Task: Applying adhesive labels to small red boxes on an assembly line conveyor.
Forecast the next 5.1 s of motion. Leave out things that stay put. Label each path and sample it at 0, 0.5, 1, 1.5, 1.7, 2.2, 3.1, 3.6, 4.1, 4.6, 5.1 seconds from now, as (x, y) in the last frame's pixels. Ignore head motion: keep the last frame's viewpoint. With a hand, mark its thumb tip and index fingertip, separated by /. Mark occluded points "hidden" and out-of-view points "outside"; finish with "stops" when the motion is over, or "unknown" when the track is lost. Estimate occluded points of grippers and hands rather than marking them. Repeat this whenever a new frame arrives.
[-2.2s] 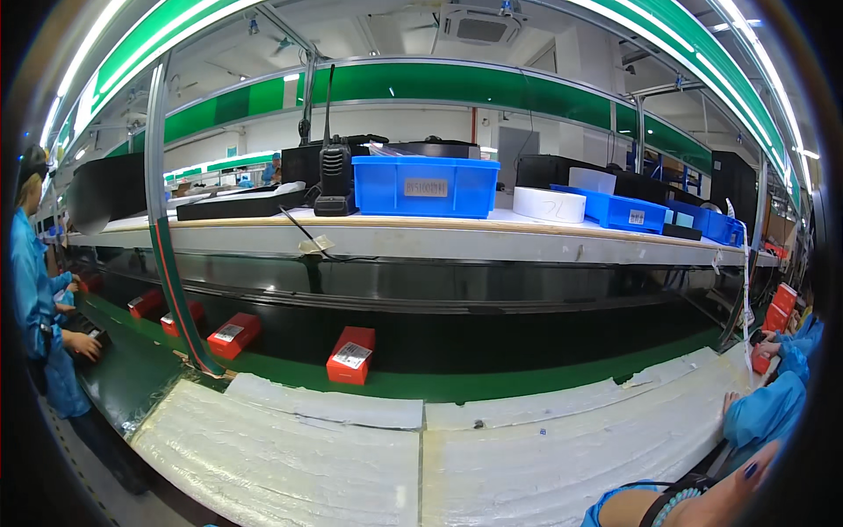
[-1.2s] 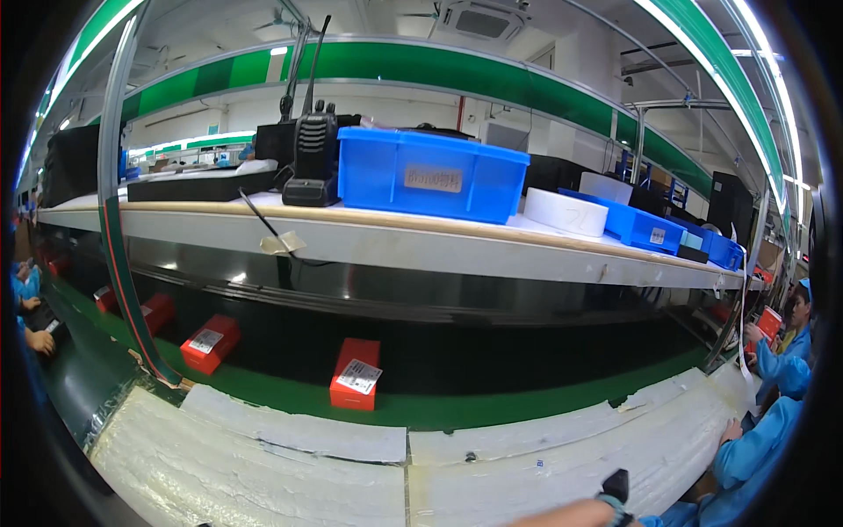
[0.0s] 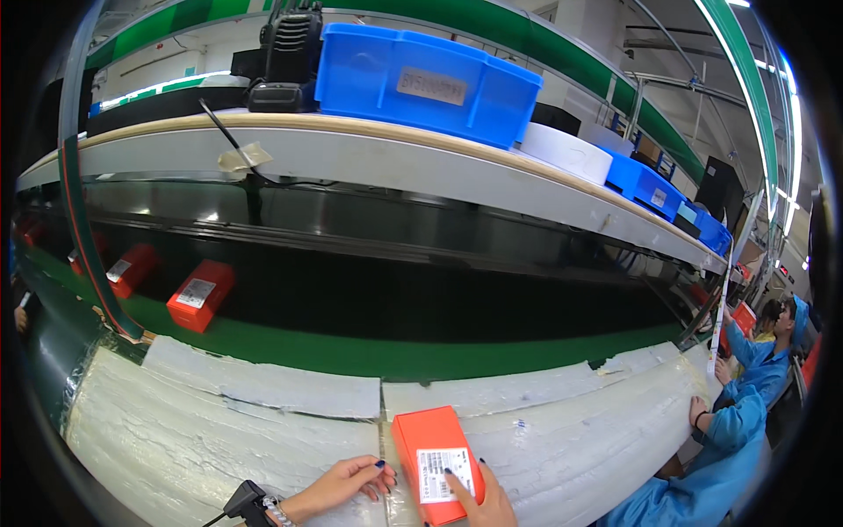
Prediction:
small red box: (436, 461) (441, 464) (441, 464) (441, 464) (441, 464) (441, 464) (441, 469) (640, 415) stops
small red box: (200, 295) (200, 295) (200, 295) (200, 295) (200, 295) (200, 295) (200, 295) (200, 295) (327, 309) (414, 449) (422, 440)
white barcode label: (445, 474) (466, 499) (401, 496) (459, 487) (460, 492) (457, 495) (590, 450) (644, 418) stops
white barcode label: (196, 292) (196, 292) (196, 292) (196, 292) (196, 292) (196, 292) (196, 292) (196, 292) (336, 311) (442, 465) (414, 510)
white label backing papers: hidden hidden hidden (383, 520) outside outside (377, 506) (369, 486) (361, 476) (358, 485) (365, 497)
left hand: (380, 467)/(394, 478) (409, 474)/(413, 472) (396, 485)/(416, 464) (409, 491)/(408, 492) (423, 511)/(414, 509) (429, 520)/(414, 514) (378, 494)/(397, 492) (370, 465)/(384, 469) (354, 447)/(367, 449) (366, 446)/(378, 445) (397, 471)/(402, 466)
right hand: (439, 522)/(458, 472) (477, 479)/(464, 462) (416, 491)/(396, 469) (468, 471)/(448, 440) (455, 477)/(435, 445) (454, 478)/(435, 447) (422, 489)/(409, 474) (438, 397)/(435, 371) (324, 339)/(352, 322) (440, 495)/(461, 452) (425, 476)/(405, 453)

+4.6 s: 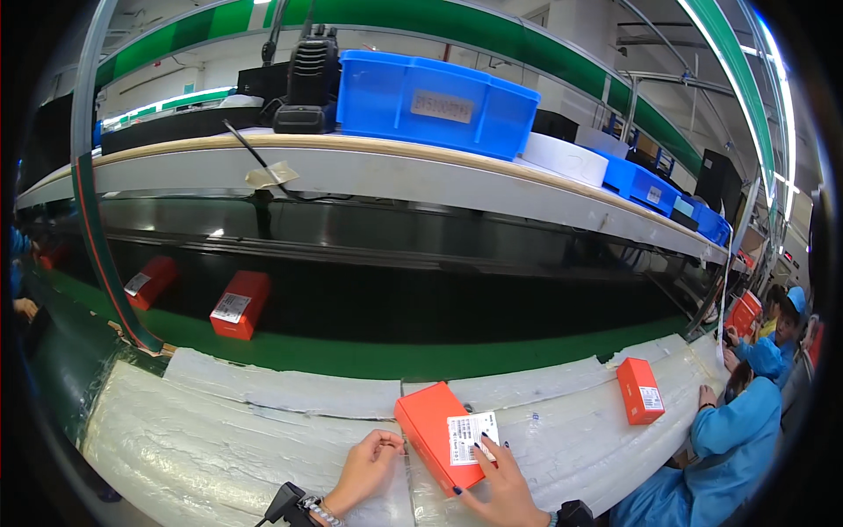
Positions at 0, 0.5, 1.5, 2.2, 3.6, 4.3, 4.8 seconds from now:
small red box: (441, 435) (630, 381) stops
small red box: (241, 304) (241, 304) (241, 304) (241, 304) (399, 376) (444, 424) (444, 424)
white barcode label: (473, 437) (452, 478) (479, 447) (455, 469) (642, 388) stops
white barcode label: (230, 307) (230, 307) (230, 307) (230, 307) (414, 380) (472, 464) (428, 428)
white label backing papers: (383, 482) (390, 494) (404, 517) (404, 514) (393, 490) (394, 503) (351, 483)
left hand: (390, 444)/(400, 443) (422, 465)/(426, 460) (445, 484)/(439, 487) (442, 482)/(439, 487) (391, 444)/(405, 467) (413, 454)/(419, 460) (375, 443)/(383, 438)
right hand: (462, 486)/(481, 443) (448, 468)/(429, 447) (460, 445)/(436, 415) (446, 455)/(424, 437) (400, 419)/(418, 377) (454, 462)/(431, 439) (452, 448)/(435, 428)

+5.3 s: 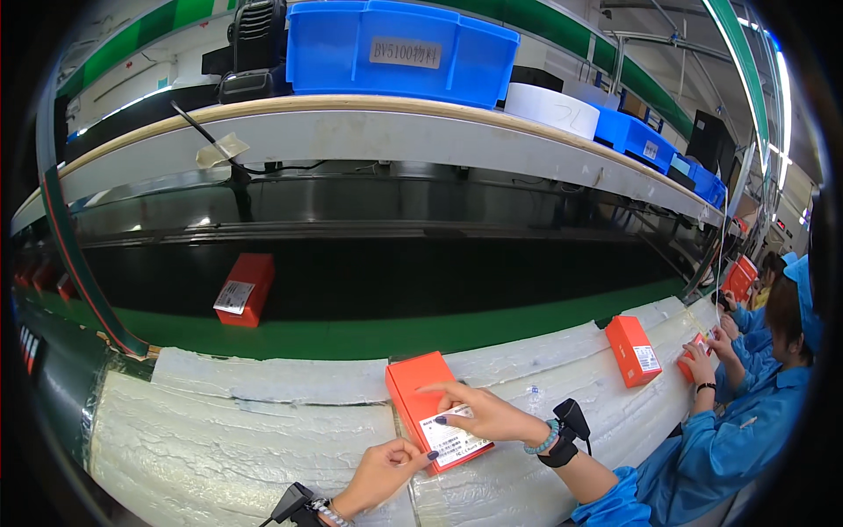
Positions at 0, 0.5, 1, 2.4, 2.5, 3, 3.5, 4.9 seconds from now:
small red box: (435, 410) (435, 410) (466, 403) (608, 356) stops
small red box: (245, 290) (245, 290) (245, 290) (417, 403) (438, 421) stops
white barcode label: (454, 433) (451, 436) hidden (621, 366) stops
white barcode label: (234, 296) (234, 296) (234, 296) (436, 421) (460, 442) (454, 477) (407, 449) (453, 451)
white label backing papers: (359, 483) (372, 488) (384, 492) (389, 481) (388, 486) (391, 501) (360, 487) (395, 508)
left hand: (427, 456)/(421, 463) (432, 462)/(424, 467) (402, 445)/(405, 455) (380, 432)/(395, 460) (381, 431)/(394, 459) (404, 447)/(413, 452) (364, 429)/(380, 430) (434, 470)/(423, 476)
right hand: (445, 420)/(423, 388) (444, 421)/(422, 394) (458, 421)/(448, 409) (433, 451)/(448, 402) (452, 470)/(467, 416) (452, 446)/(427, 423) (442, 443)/(418, 424) (441, 431)/(420, 413)

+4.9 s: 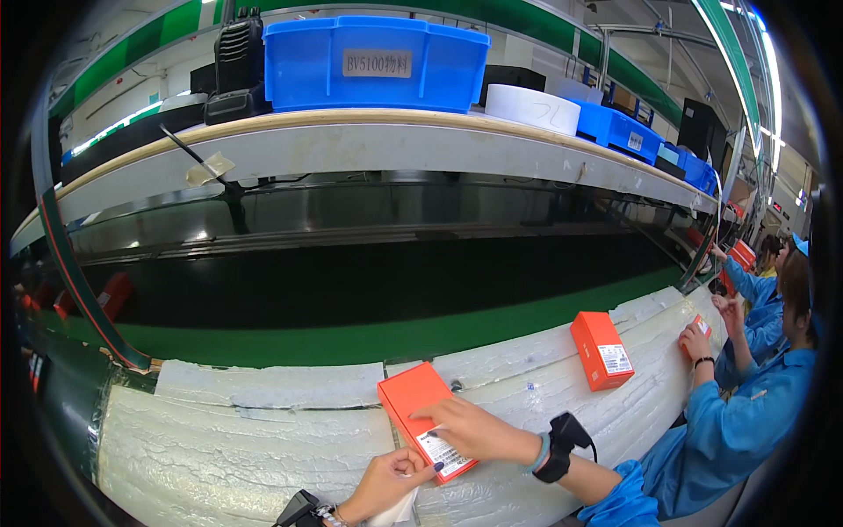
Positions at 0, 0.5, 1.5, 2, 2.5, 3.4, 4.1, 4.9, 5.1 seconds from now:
small red box: (428, 422) (560, 370) (586, 368) stops
white barcode label: (447, 451) (571, 388) (601, 378) stops
white label backing papers: (395, 509) (393, 492) (381, 472) (399, 472) outside hidden hidden hidden hidden
left hand: (432, 470)/(422, 476) (400, 448)/(400, 457) (346, 430)/(372, 441) (384, 463)/(403, 442) outside outside (407, 400)/(413, 389) (429, 408)/(437, 402) (433, 410)/(441, 405)
right hand: (438, 431)/(416, 414) (509, 399)/(494, 387) (383, 503)/(375, 457) (408, 472)/(399, 456) outside/(358, 520) (378, 514)/(356, 495) (409, 451)/(405, 437) (415, 459)/(416, 436) (415, 459)/(416, 435)

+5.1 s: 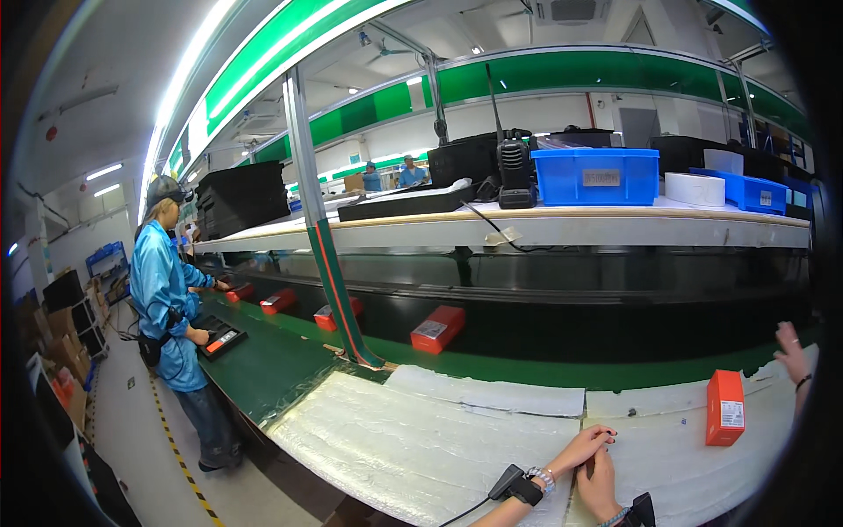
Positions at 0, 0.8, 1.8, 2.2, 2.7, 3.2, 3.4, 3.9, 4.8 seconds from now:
left hand: (607, 434)/(613, 433) (610, 441)/(613, 445) (588, 421)/(593, 422) (588, 416)/(591, 415) (586, 416)/(590, 413) (589, 417)/(595, 415) (592, 417)/(598, 413) (589, 427)/(594, 431) (560, 409)/(564, 410)
right hand: (581, 466)/(591, 445) (584, 471)/(592, 449) (558, 498)/(552, 483) (543, 509)/(543, 484) (545, 501)/(547, 482) (554, 496)/(551, 490) (555, 493)/(551, 489) (547, 498)/(546, 490) (563, 371)/(573, 360)

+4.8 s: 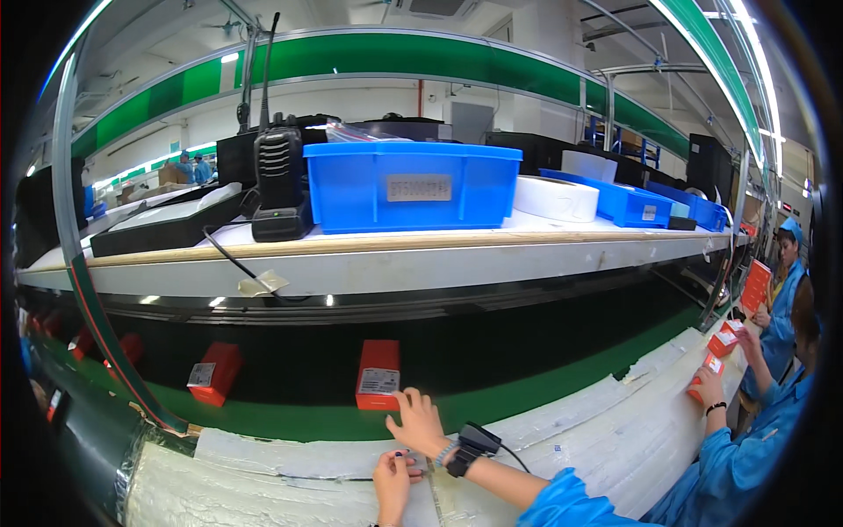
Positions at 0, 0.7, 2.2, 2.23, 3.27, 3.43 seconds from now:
small red box: (379, 374) (433, 433) (454, 460) stops
white barcode label: (379, 382) (443, 433) (474, 476) (473, 478) (471, 482) (465, 484)
left hand: (399, 455)/(404, 454) (403, 453)/(409, 455) (434, 483)/(433, 491) (439, 491)/(436, 496) (450, 506)/(440, 504) (449, 507)/(438, 504)
right hand: (389, 414)/(398, 399) (434, 470)/(447, 430) (471, 464)/(452, 428) (468, 467)/(448, 431) (464, 475)/(442, 446) (463, 476)/(440, 451)

